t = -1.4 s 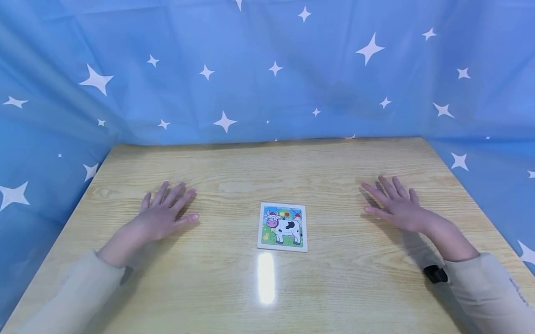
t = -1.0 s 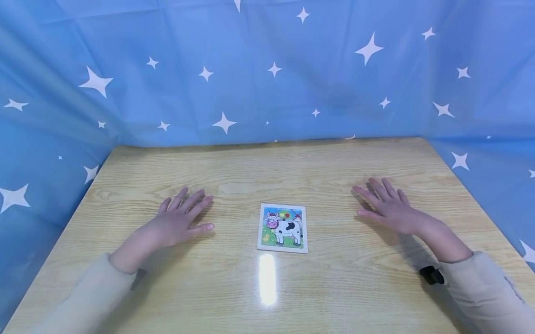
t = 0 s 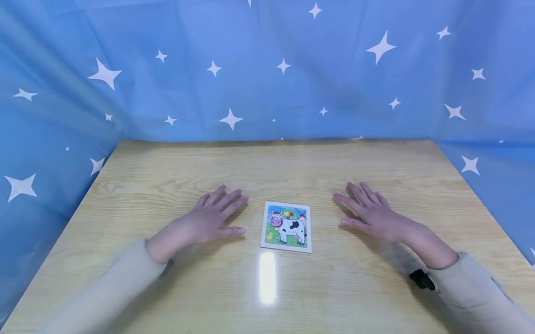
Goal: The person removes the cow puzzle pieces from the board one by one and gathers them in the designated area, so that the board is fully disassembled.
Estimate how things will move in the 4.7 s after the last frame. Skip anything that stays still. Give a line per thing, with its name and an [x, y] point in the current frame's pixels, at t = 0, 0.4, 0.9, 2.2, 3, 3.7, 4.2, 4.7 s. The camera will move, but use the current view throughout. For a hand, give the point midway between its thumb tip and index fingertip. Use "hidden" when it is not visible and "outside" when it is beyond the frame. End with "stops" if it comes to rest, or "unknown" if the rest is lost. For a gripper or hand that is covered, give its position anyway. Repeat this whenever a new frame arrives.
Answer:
left hand: [251, 215] [261, 218] [269, 219] [275, 216] stops
right hand: [344, 209] [335, 213] [321, 212] [293, 218] [284, 216] stops

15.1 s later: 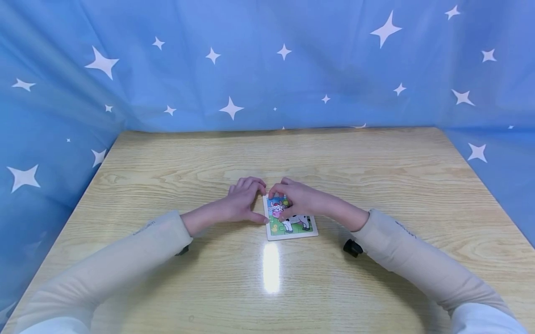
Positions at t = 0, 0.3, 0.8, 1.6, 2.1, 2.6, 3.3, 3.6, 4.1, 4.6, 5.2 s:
blue corner puzzle piece with cow horns: [275, 202] [275, 202] [275, 202] [273, 203] [274, 202] [274, 202] [275, 203] [279, 202] [292, 199] [308, 198] [320, 196]
right hand: [280, 209] [280, 209] [280, 210] [280, 210] [280, 209] [279, 206] [280, 202] [285, 202] [299, 194] [315, 195] [328, 193]

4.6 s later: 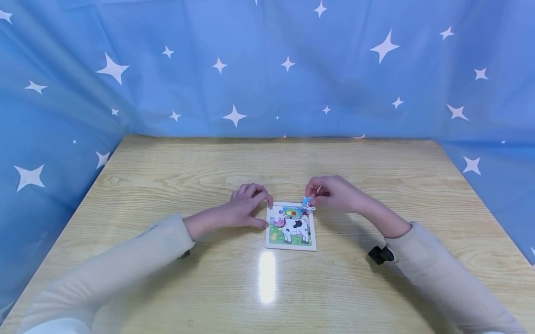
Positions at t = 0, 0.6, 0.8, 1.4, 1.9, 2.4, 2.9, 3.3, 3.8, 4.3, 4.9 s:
blue corner puzzle piece with cow horns: [308, 204] [320, 202] [326, 201] [336, 200] [339, 199] stops
right hand: [316, 202] [328, 199] [333, 197] [343, 195] [347, 193] [348, 192] [348, 191] [341, 191] [329, 195] [320, 197] [308, 202]

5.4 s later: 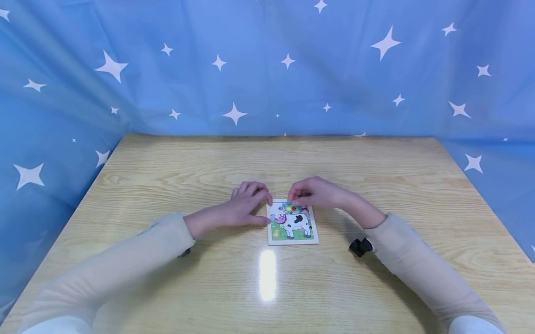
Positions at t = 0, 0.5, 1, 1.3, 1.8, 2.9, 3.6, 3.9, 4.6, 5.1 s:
puzzle piece with colorful trees: [290, 208] [290, 208] [290, 208] [290, 208] [287, 207] [288, 206] [290, 207] [294, 205] [315, 203] [325, 204]
right hand: [299, 204] [293, 208] [291, 212] [290, 212] [289, 212] [291, 212] [293, 211] [298, 207] [317, 200] [328, 201]

